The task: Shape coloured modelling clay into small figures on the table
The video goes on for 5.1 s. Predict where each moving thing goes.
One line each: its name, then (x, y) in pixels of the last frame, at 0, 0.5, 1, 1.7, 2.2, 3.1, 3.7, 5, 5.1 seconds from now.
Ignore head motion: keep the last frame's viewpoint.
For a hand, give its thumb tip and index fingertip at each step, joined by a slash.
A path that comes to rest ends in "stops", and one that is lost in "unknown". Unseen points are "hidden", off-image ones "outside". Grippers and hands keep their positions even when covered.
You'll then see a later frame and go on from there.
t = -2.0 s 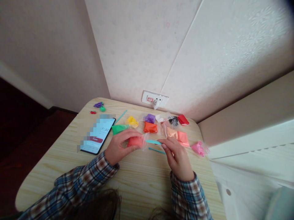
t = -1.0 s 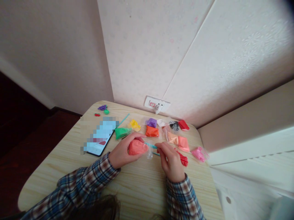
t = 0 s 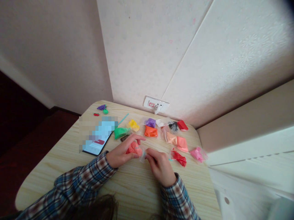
clear bag of salmon-pink clay: (136, 150) (135, 150) (135, 154) (132, 151) (137, 149) (131, 137) (135, 147) (140, 150) (140, 149)
teal plastic clay knife: (145, 155) (143, 159) (143, 166) (155, 163) (156, 148) (151, 149) (152, 149) (147, 151) (146, 152)
small lump of salmon-pink clay: hidden hidden hidden (142, 154) (147, 151) (143, 157) (140, 159) stops
left hand: (139, 154)/(144, 140) (142, 157)/(138, 146) (142, 164)/(135, 150) (135, 156)/(126, 145) (142, 156)/(134, 145) (137, 146)/(134, 133) (141, 154)/(141, 141) (140, 149)/(145, 141) (140, 150)/(145, 142)
right hand: (146, 156)/(146, 163) (142, 157)/(142, 166) (144, 164)/(142, 173) (153, 164)/(150, 173) (147, 155)/(149, 148) (145, 153)/(148, 155) (155, 149)/(152, 153) (149, 152)/(147, 159) (148, 153)/(146, 160)

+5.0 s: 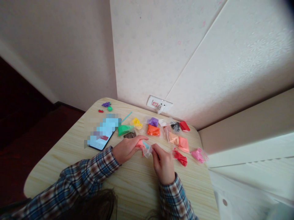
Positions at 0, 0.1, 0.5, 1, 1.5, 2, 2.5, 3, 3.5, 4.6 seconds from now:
clear bag of salmon-pink clay: (143, 147) (143, 146) (143, 151) (142, 152) (142, 153) (140, 144) (138, 147) (130, 139) (130, 131) (138, 152)
teal plastic clay knife: (150, 149) (149, 149) (148, 157) (148, 160) (147, 165) (158, 145) (154, 150) (168, 144) (147, 152) (154, 154)
left hand: (143, 146)/(148, 139) (143, 147)/(148, 140) (144, 152)/(148, 146) (143, 150)/(143, 147) (143, 150)/(142, 148) (139, 142)/(139, 140) (145, 150)/(141, 143) (137, 142)/(135, 137) (132, 131)/(133, 125) (145, 146)/(143, 151)
right hand: (152, 150)/(149, 156) (150, 151)/(148, 157) (146, 153)/(146, 163) (147, 156)/(145, 165) (148, 159)/(147, 168) (158, 151)/(153, 153) (145, 151)/(146, 151) (159, 145)/(159, 144) (146, 153)/(141, 146) (143, 153)/(145, 158)

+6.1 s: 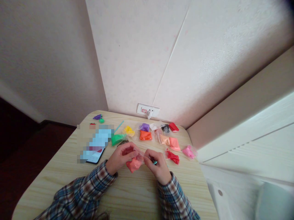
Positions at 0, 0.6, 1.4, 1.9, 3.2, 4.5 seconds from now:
clear bag of salmon-pink clay: (135, 163) (135, 167) (165, 145) (172, 144) stops
teal plastic clay knife: (155, 163) (156, 165) (183, 148) (236, 148) (154, 144) (157, 146)
small lump of salmon-pink clay: hidden hidden (143, 156) (141, 153) (133, 149) (134, 152)
left hand: (140, 154)/(139, 154) (141, 155)/(138, 155) (139, 157)/(143, 150) (140, 155)/(145, 150) (136, 147)/(138, 149) (138, 156)/(140, 147)
right hand: (143, 159)/(147, 165) (142, 158)/(146, 166) (172, 142)/(172, 150) (225, 149)/(206, 141) (153, 146)/(148, 149) (153, 146)/(150, 150)

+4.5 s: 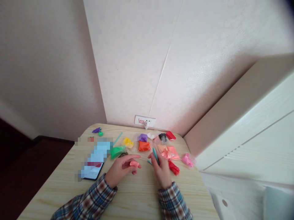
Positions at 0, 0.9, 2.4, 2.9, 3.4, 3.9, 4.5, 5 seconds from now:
teal plastic clay knife: (156, 156) (141, 177) (153, 170) (148, 177) (150, 177) (151, 179) (147, 174) (149, 174)
small lump of salmon-pink clay: (134, 164) (135, 169) (137, 168) (141, 169) (142, 171) (141, 172) (138, 170) (140, 169)
left hand: (138, 167)/(140, 158) (140, 167)/(136, 172) (143, 171)/(140, 172) (141, 170)/(145, 169) (141, 172)/(144, 171) (141, 171)/(140, 171) (141, 169)/(140, 170) (140, 168)/(140, 170)
right hand: (152, 156)/(150, 160) (140, 178)/(140, 182) (145, 169)/(147, 176) (141, 174)/(137, 162) (140, 175)/(139, 172) (141, 177)/(138, 170) (137, 174)/(143, 178) (141, 175)/(142, 181)

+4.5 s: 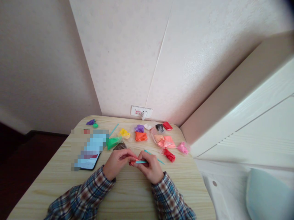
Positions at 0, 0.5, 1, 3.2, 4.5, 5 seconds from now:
teal plastic clay knife: (143, 162) (145, 162) (145, 163) (159, 158) stops
left hand: (137, 158)/(136, 159) (136, 157)/(136, 159) (138, 159)/(140, 162) (127, 151)/(132, 134) (129, 143)/(149, 137) (133, 141)/(150, 135)
right hand: (133, 163)/(140, 166) (137, 163)/(138, 169) (135, 164)/(138, 154) (126, 176)/(126, 146) (116, 185)/(121, 152) (120, 183)/(127, 149)

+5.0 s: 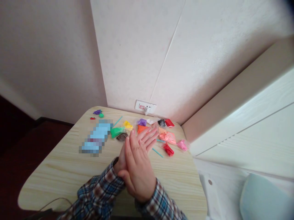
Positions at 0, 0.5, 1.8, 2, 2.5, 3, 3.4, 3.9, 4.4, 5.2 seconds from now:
small lump of salmon-pink clay: hidden (151, 151) (146, 154) (145, 155) (147, 153) (150, 156) (150, 157) (136, 144) (139, 151) (141, 153)
left hand: (136, 129)/(153, 125) (148, 145)/(154, 147) (147, 156)/(152, 159) (146, 155)/(150, 161) (148, 152)/(154, 155) (151, 153)/(151, 161) (154, 155)/(154, 158) (139, 143)/(137, 142) (140, 151)/(143, 151) (140, 153)/(144, 153)
right hand: (123, 162)/(131, 134) (144, 155)/(143, 137) (141, 158)/(142, 149) (141, 159)/(142, 148) (145, 158)/(146, 148) (149, 158)/(149, 148) (145, 160)/(147, 148) (146, 146)/(146, 132) (139, 155)/(134, 145) (142, 158)/(138, 150)

